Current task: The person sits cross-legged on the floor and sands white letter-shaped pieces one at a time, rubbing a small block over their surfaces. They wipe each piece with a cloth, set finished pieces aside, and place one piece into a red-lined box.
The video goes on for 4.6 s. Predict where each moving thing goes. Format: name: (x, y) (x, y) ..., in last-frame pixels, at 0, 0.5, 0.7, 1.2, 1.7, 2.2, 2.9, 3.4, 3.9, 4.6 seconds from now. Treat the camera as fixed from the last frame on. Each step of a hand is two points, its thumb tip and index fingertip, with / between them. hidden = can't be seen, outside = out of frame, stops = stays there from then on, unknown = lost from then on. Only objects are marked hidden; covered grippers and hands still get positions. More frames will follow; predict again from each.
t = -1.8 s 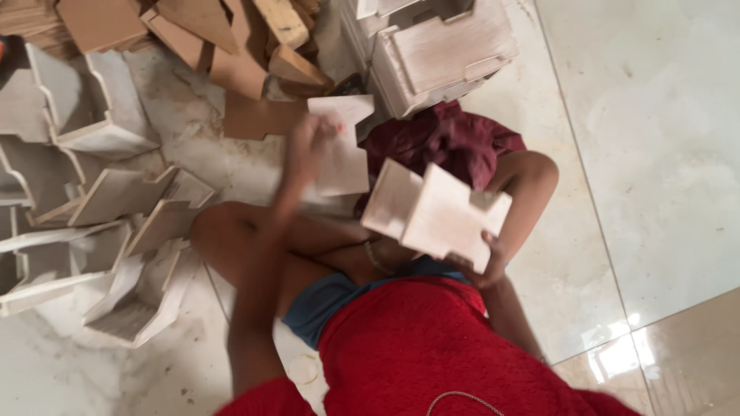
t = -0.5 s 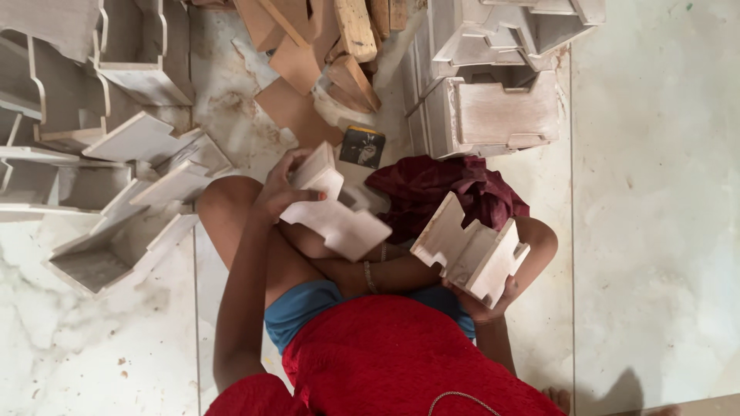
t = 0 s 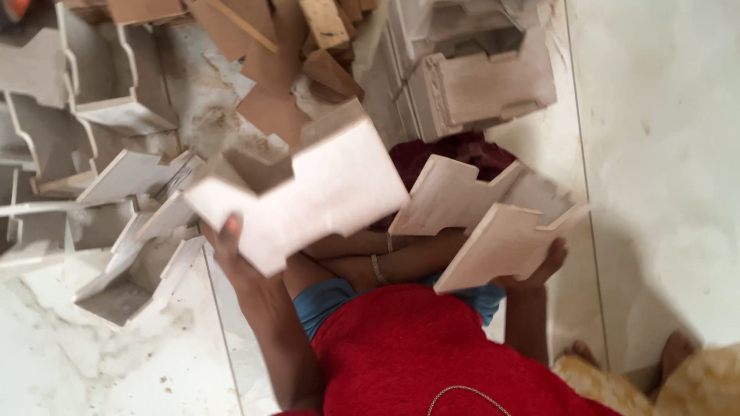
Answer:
white notched U-shaped wooden piece: (497, 225) (486, 248) (425, 259) (428, 253) (455, 248) (528, 121) (522, 65) (550, 60) (519, 51) (509, 63)
white notched U-shaped wooden piece: (295, 191) (315, 231) (331, 223) (342, 213) (358, 210) (443, 81) (449, 38) (486, 33) (459, 29) (481, 53)
left hand: (226, 221)/(224, 193) (246, 269)/(244, 233) (281, 266)/(272, 223) (282, 260)/(299, 215) (336, 240)/(335, 213) (414, 114)/(382, 81) (408, 66)/(367, 43) (433, 100)/(364, 38) (440, 103)/(382, 36) (402, 162)/(350, 116)
right hand: (566, 248)/(538, 205) (544, 260)/(526, 214) (480, 267)/(466, 221) (474, 254)/(463, 207) (503, 247)/(473, 207) (577, 115)/(522, 96) (568, 45)/(546, 31) (450, 88)/(543, 78) (431, 92)/(532, 73) (431, 127)/(499, 106)

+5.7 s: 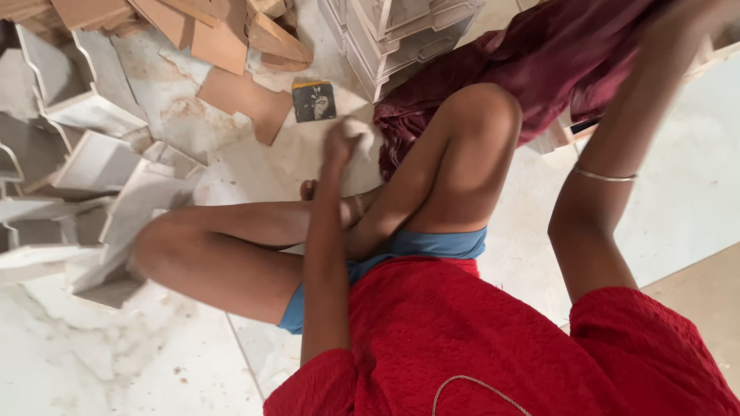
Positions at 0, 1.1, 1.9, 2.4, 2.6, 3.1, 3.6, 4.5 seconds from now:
maroon cloth: (532, 64) (486, 76) stops
shallow plain wooden box lid: hidden outside (317, 107) (302, 141) (298, 145) (328, 109) stops
red-lined wooden box: hidden (602, 72) (602, 72) (602, 72) (581, 94) (588, 79) (356, 140) (449, 140)
left hand: (376, 127)/(362, 108) (337, 146)/(325, 131) (323, 191)/(313, 169) (304, 180)/(304, 165) (292, 181)/(294, 173) (388, 160)/(358, 114) (302, 160)/(305, 147) (447, 56)/outside
right hand: outside (693, 52)/outside (421, 130)/(350, 124) (450, 118)/(474, 96) (556, 101)/(587, 88) (534, 141)/(563, 135) (465, 156)/(508, 114) (519, 132)/(508, 108)

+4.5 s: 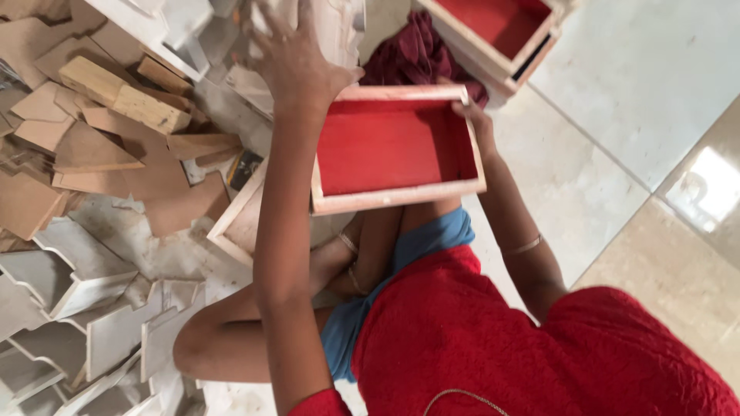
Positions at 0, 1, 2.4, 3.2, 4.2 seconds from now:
shallow plain wooden box lid: (240, 220) (240, 220) (287, 260) (276, 254) (291, 243)
red-lined wooden box: (393, 148) (504, 12) (493, 11) stops
small dark sandpaper square: (243, 170) (243, 170) (243, 170) (278, 172) (290, 191)
left hand: (350, 71)/outside (334, 114)/(366, 82) (303, 211)/(295, 202) (278, 256)/(293, 238) (291, 249)/(303, 230)
right hand: (456, 105)/(437, 80) (573, 4)/outside (317, 130)/(309, 121) (296, 169)/(291, 163) (305, 202)/(285, 189)

